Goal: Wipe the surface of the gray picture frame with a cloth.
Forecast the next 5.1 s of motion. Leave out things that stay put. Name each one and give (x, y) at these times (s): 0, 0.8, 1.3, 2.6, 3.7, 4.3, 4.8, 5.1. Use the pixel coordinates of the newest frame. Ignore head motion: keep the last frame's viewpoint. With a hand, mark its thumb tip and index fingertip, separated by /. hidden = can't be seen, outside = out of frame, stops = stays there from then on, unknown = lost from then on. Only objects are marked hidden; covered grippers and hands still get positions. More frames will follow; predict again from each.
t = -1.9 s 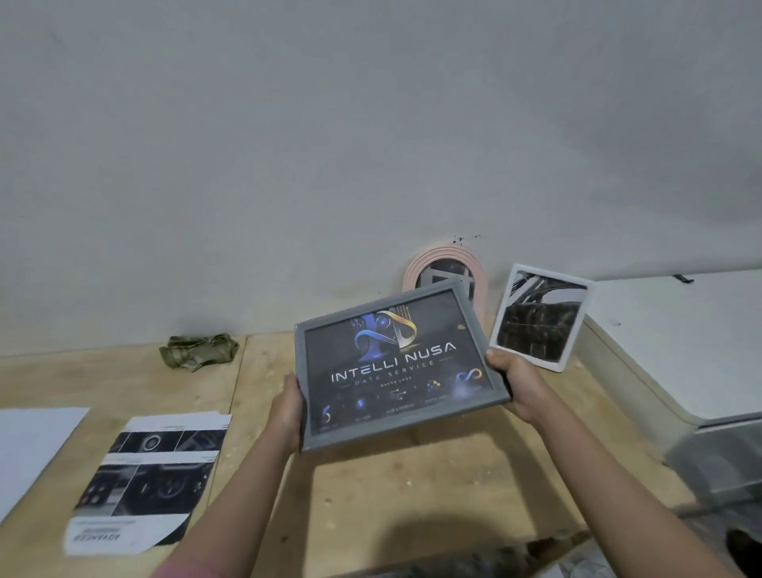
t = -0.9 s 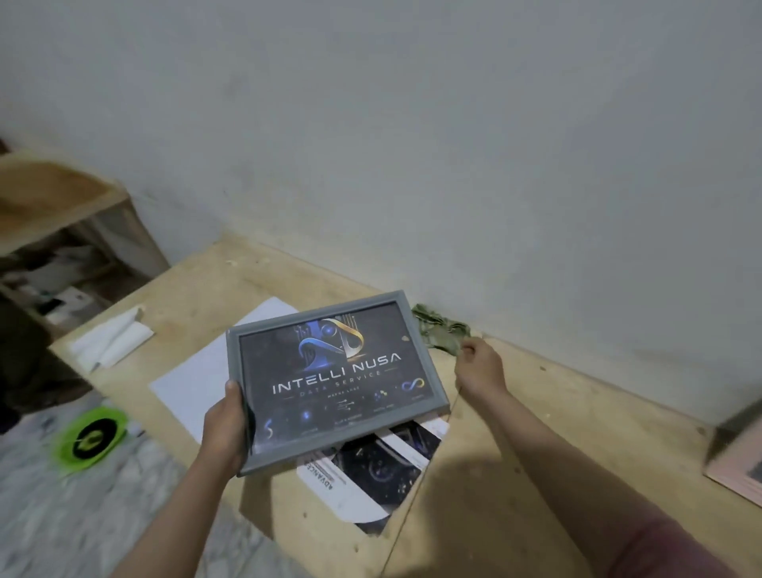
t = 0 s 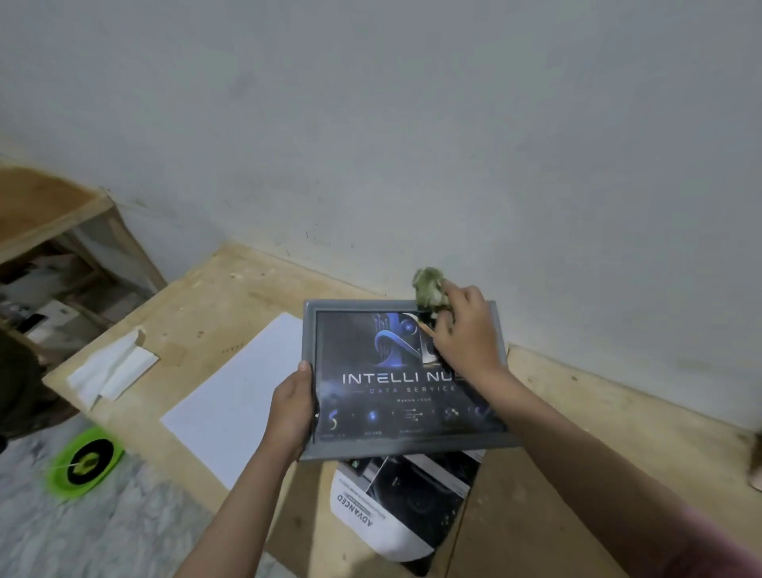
gray picture frame: (402, 379) (597, 487) (657, 508) (665, 451) (604, 396) (674, 405) (626, 395) (683, 414)
green cloth: (431, 290) (519, 474) (564, 361) (595, 345) (653, 327) (574, 319) (570, 490) (603, 296)
left hand: (304, 360)/(331, 386) (473, 462)/(467, 507) (523, 459)/(527, 513) (540, 415)/(543, 472) (477, 376)/(488, 433) (521, 368)/(529, 419) (488, 366)/(494, 420) (540, 366)/(541, 420)
right hand: (446, 313)/(442, 285) (563, 467)/(496, 445) (581, 416)/(529, 372) (619, 375)/(571, 327) (679, 360)/(640, 320) (574, 364)/(552, 313) (618, 484)/(551, 475) (624, 348)/(582, 292)

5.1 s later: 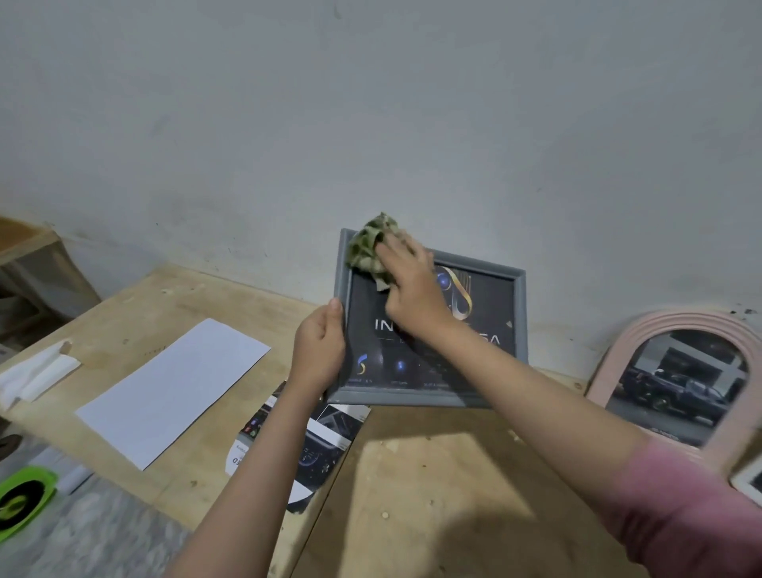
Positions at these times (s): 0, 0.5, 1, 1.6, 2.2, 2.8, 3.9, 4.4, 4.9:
gray picture frame: (429, 322) (377, 326) (383, 349) (376, 344) (380, 336) (398, 349) (379, 337) (332, 301) (361, 312)
green cloth: (373, 247) (467, 340) (454, 363) (436, 338) (440, 276) (342, 244) (459, 271) (457, 340) (454, 286)
left hand: (335, 298)/(330, 332) (283, 311)/(283, 348) (297, 331)/(296, 371) (292, 329)/(298, 369) (290, 320)/(288, 362) (323, 316)/(312, 360) (282, 319)/(278, 362) (235, 309)/(247, 353) (264, 310)/(270, 355)
right hand: (404, 287)/(377, 252) (493, 373)/(472, 335) (476, 393)/(456, 357) (452, 368)/(441, 333) (438, 307)/(435, 278) (372, 283)/(345, 241) (466, 297)/(465, 268) (479, 357)/(465, 328) (477, 318)/(457, 278)

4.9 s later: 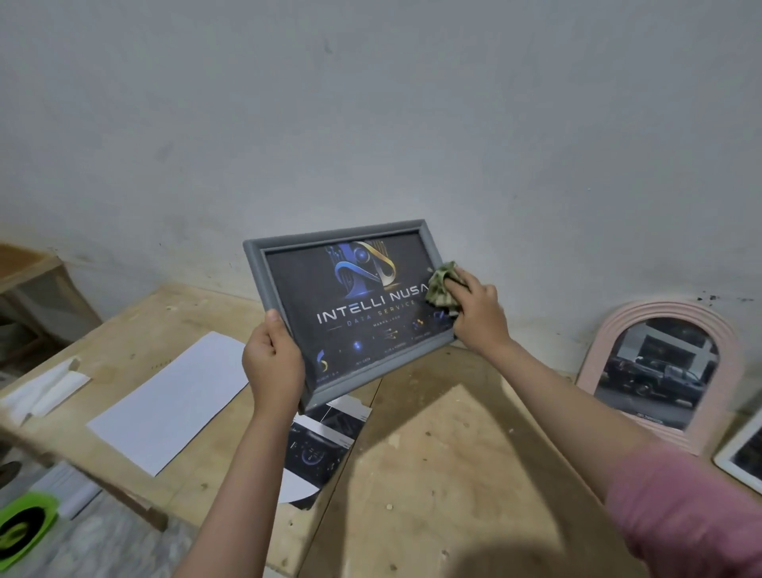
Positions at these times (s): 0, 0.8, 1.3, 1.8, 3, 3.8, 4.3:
gray picture frame: (360, 309) (362, 307) (358, 299) (356, 302) (358, 285) (371, 311) (367, 320)
green cloth: (444, 287) (440, 316) (443, 314) (383, 367) (351, 382) (346, 395) (345, 397)
left hand: (272, 310)/(279, 350) (285, 319)/(303, 353) (283, 310)/(299, 345) (282, 307)/(298, 342) (272, 317)/(293, 322) (287, 334)/(307, 351) (292, 342)/(303, 369)
right hand: (466, 315)/(447, 279) (461, 346)/(447, 311) (452, 338)/(447, 317) (387, 385)/(376, 367) (376, 399)/(353, 404) (374, 409)/(341, 393) (375, 408)/(344, 387)

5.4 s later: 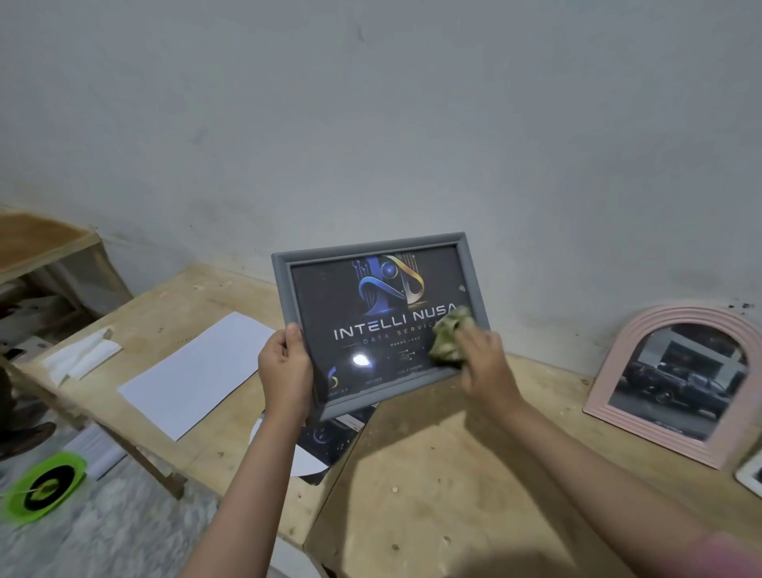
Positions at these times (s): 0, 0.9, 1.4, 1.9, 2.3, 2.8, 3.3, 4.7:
gray picture frame: (385, 323) (399, 313) (406, 307) (424, 319) (421, 303) (418, 334) (409, 348) (264, 319)
green cloth: (450, 335) (343, 311) (308, 313) (322, 356) (347, 394) (374, 305) (470, 273) (374, 322)
left hand: (290, 325)/(300, 355) (287, 303)/(281, 337) (253, 294)/(322, 285) (323, 302)/(339, 324) (324, 313)/(348, 319) (336, 314)/(347, 332) (322, 325)/(331, 355) (177, 302)/(189, 324)
right hand: (472, 362)/(453, 330) (379, 322)/(336, 305) (333, 335)/(295, 319) (336, 357)/(315, 361) (380, 405)/(344, 410) (390, 333)/(374, 307) (469, 308)/(461, 287) (379, 325)/(371, 310)

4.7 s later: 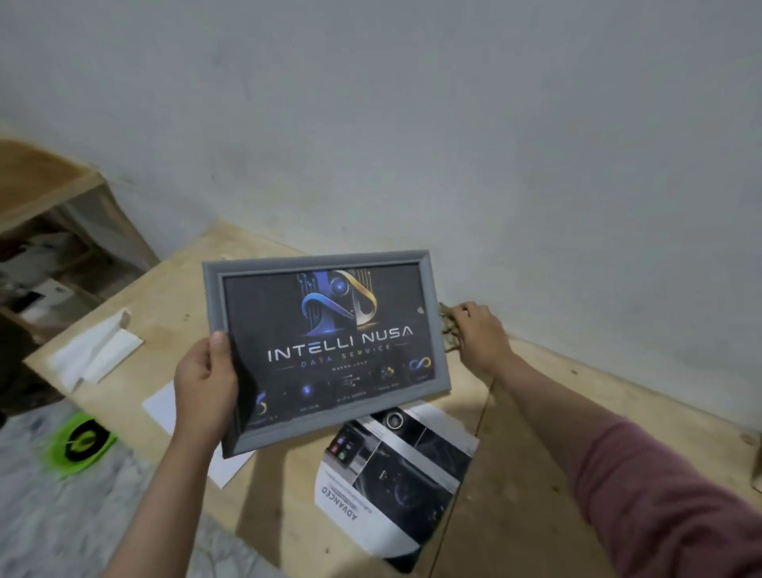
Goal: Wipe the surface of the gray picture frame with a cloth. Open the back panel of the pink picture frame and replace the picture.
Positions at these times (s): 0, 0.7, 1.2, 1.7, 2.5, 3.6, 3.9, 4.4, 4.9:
gray picture frame: (330, 346) (384, 335) (515, 366) (671, 394) (641, 364) stops
left hand: (215, 330)/(232, 356) (285, 301)/(292, 332) (402, 300)/(424, 324) (546, 319)/(556, 332) (530, 318)/(542, 322) (638, 360)/(612, 349) outside outside outside
right hand: (465, 338)/(454, 316) (511, 305)/(488, 324) (652, 349)/(607, 359) outside outside outside outside outside outside

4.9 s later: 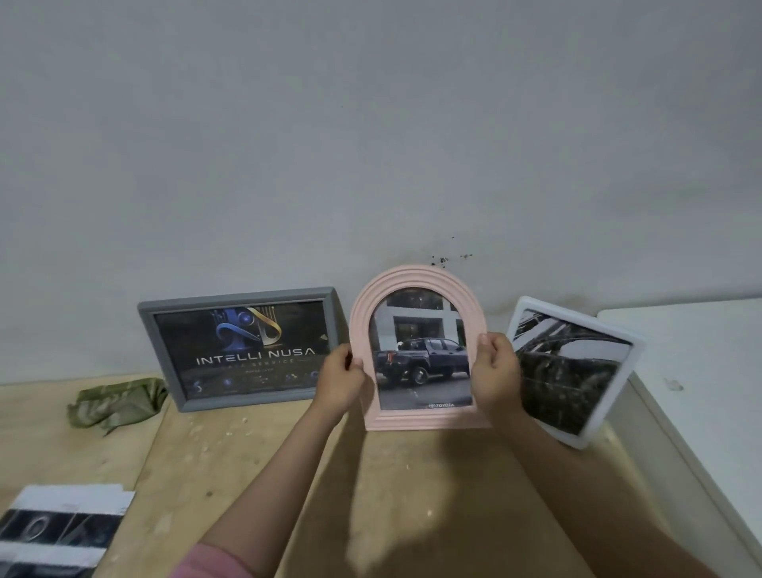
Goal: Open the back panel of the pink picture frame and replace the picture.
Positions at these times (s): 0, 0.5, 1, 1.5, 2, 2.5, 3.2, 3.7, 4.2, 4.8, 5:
pink arched picture frame: (419, 349) (377, 497) (322, 564) outside outside (356, 577) outside outside outside stops
brown arched back panel: hidden (381, 452) (345, 522) (368, 565) (369, 561) (369, 533) (384, 540) (383, 544) (383, 545) (375, 532) (391, 522)
left hand: (356, 358)/(362, 353) (301, 393)/(312, 426) (257, 523)/(254, 526) (281, 573)/(287, 575) (276, 558)/(281, 564) (271, 536)/(293, 532) (298, 534)/(309, 515) (296, 538)/(297, 543) (298, 537)/(296, 552) (290, 531)/(286, 552) (307, 520)/(303, 535)
right hand: (481, 336)/(472, 343) (399, 500)/(401, 475) (431, 547)/(469, 514) outside/(447, 568) (447, 570)/(451, 558) (456, 526)/(444, 532) (465, 541)/(453, 541) (470, 541)/(460, 516) (463, 542)/(463, 521) (466, 517)/(459, 523) (493, 522)/(487, 509)

